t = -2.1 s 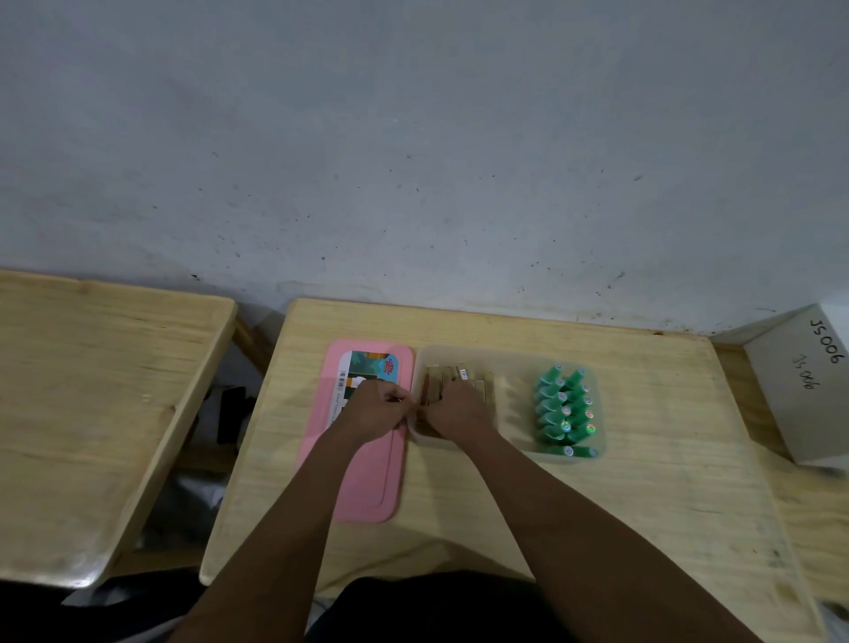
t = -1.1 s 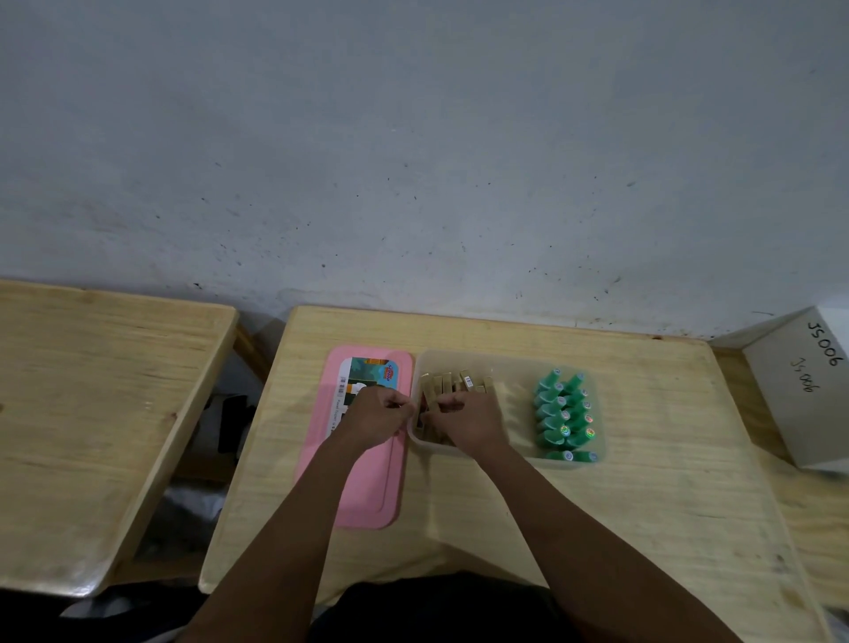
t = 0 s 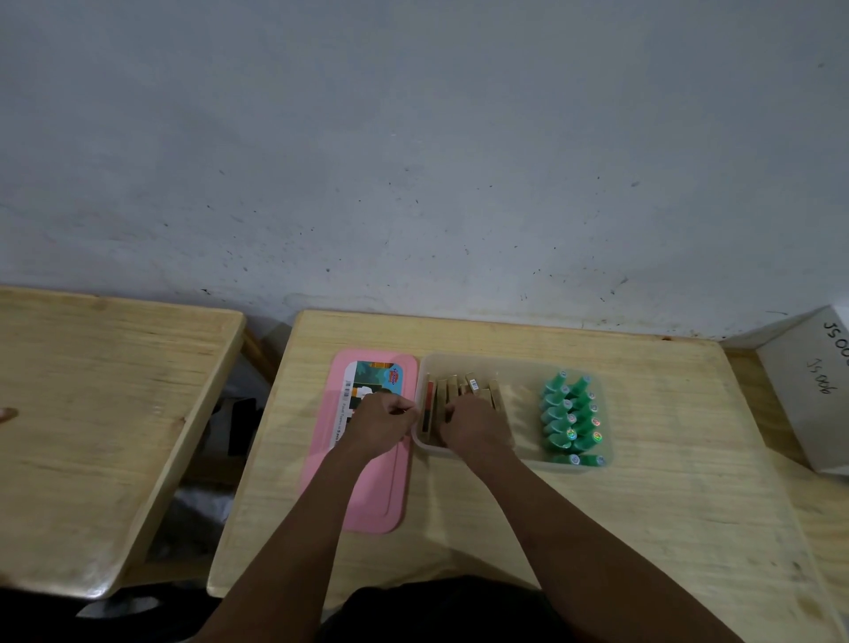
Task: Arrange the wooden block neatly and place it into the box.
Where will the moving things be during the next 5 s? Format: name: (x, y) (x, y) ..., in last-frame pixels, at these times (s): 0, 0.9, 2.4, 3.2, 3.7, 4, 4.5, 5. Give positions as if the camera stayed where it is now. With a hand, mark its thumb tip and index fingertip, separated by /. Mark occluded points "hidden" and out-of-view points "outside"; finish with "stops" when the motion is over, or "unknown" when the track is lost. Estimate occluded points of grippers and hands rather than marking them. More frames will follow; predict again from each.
slim red and black block: hidden hidden (453, 400) (458, 402) (457, 395) (456, 393) (436, 403) (438, 409)
right hand: (447, 419)/(446, 422) (454, 400)/(448, 414) (458, 417)/(463, 414) (461, 427)/(462, 410) (458, 408)/(464, 402) (460, 401)/(467, 399) (435, 433)/(433, 438) (469, 422)/(473, 422)

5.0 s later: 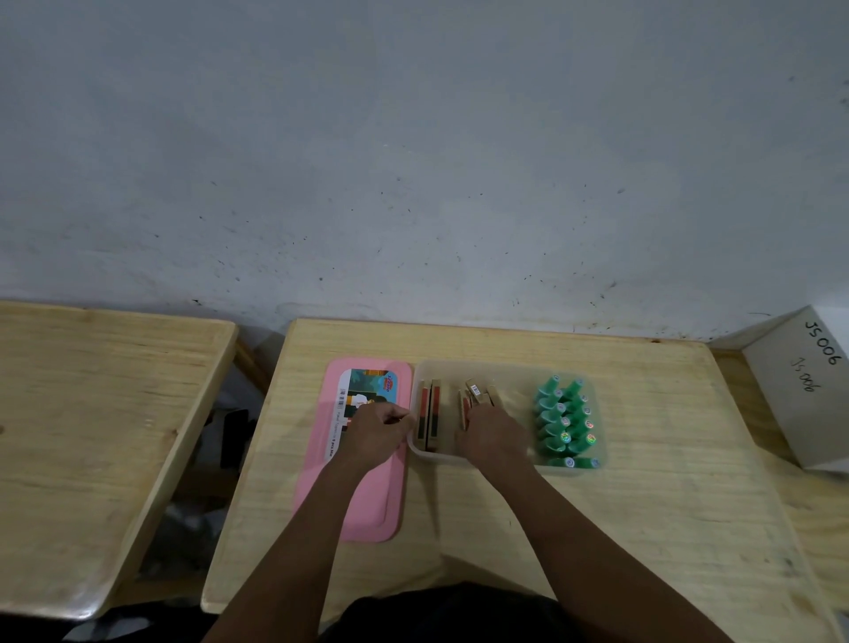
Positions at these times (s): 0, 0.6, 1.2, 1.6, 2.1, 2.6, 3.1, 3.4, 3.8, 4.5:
slim red and black block: hidden (478, 398) (469, 400) (446, 413) (443, 420) stops
right hand: (464, 427)/(468, 427) (481, 399)/(483, 395) (481, 412)/(470, 428) (446, 424)/(449, 440) (483, 423)/(490, 429) (479, 424)/(484, 423) (481, 398)/(480, 413) (486, 397)/(471, 401) (482, 403)/(470, 405) (464, 394)/(456, 412)

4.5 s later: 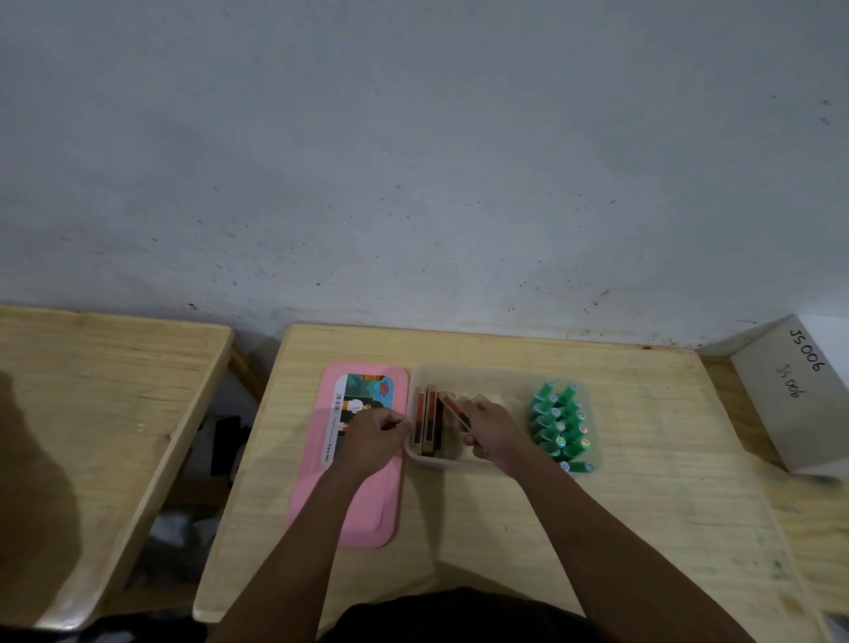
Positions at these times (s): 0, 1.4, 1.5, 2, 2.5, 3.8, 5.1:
right hand: (461, 399)/(452, 416) (448, 419)/(454, 430) (446, 419)/(458, 426) (470, 412)/(470, 417) (461, 414)/(476, 440) (494, 430)/(499, 423) (475, 398)/(469, 406)

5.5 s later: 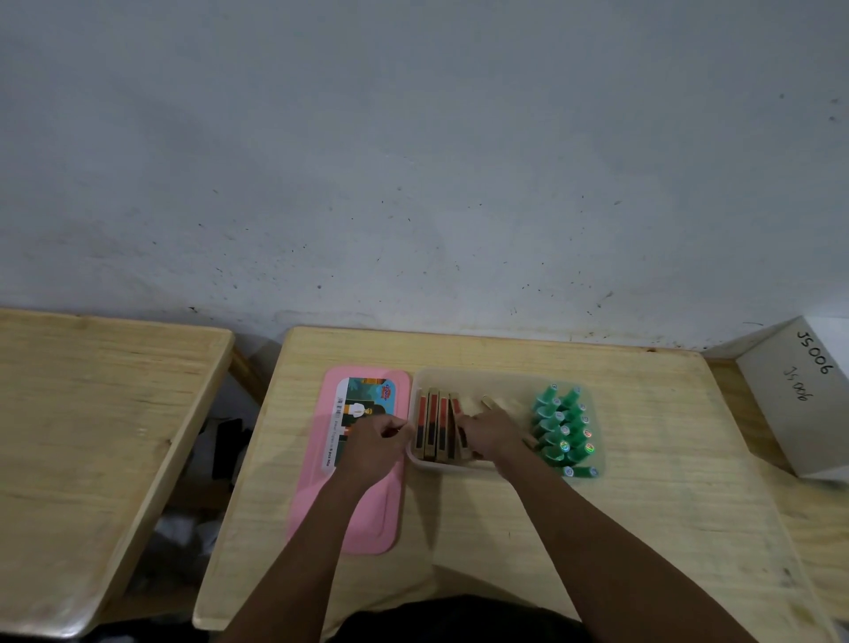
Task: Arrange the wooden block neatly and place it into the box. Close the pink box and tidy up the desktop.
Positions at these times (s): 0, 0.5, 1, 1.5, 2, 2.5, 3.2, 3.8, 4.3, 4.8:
pink lid with picture label: (353, 459) (353, 459) (353, 459) (353, 459) (353, 459) (353, 459) (353, 459) (360, 463) (366, 375) (500, 403)
slim red and black block: hidden hidden (481, 408) (479, 423) (483, 408) (462, 428) (461, 434) (463, 432) (463, 432) hidden
left hand: (410, 427)/(414, 431) (409, 427)/(413, 431) (409, 427)/(411, 432) (410, 426)/(413, 433) (410, 423)/(412, 428) (410, 428)/(413, 433) (411, 423)/(412, 430) (341, 450)/(307, 458) (341, 341)/(338, 351) (416, 365)/(418, 363)
right hand: (457, 409)/(459, 421) (474, 410)/(469, 427) (477, 411)/(487, 406) (489, 413)/(471, 404) (477, 394)/(477, 417) (473, 422)/(463, 432) (456, 419)/(449, 403) (433, 469)/(431, 466) (465, 400)/(456, 409) (583, 402)/(585, 389)

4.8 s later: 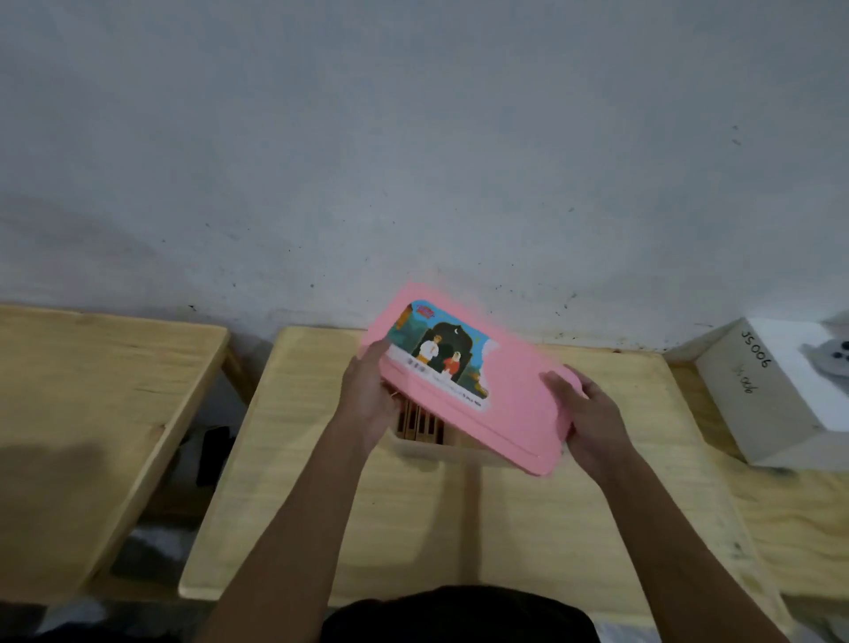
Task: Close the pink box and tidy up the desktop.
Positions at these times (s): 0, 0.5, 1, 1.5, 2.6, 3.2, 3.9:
pink lid with picture label: (471, 379) (479, 406) (479, 404) (476, 407) (480, 405) (490, 368) (490, 346)
clear plastic box: (471, 431) (471, 431) (471, 431) (471, 431) (480, 414) (491, 376) (491, 353)
left hand: (396, 344)/(399, 346) (395, 386)/(392, 379) (411, 384)/(398, 380) (417, 400)/(408, 365) (421, 385)/(406, 365) (414, 358)/(417, 381) (429, 332)/(437, 342)
right hand: (544, 379)/(548, 372) (545, 366)/(559, 358) (540, 375)/(550, 365) (535, 387)/(541, 369) (548, 386)/(559, 373) (561, 366)/(554, 352) (550, 349)/(547, 338)

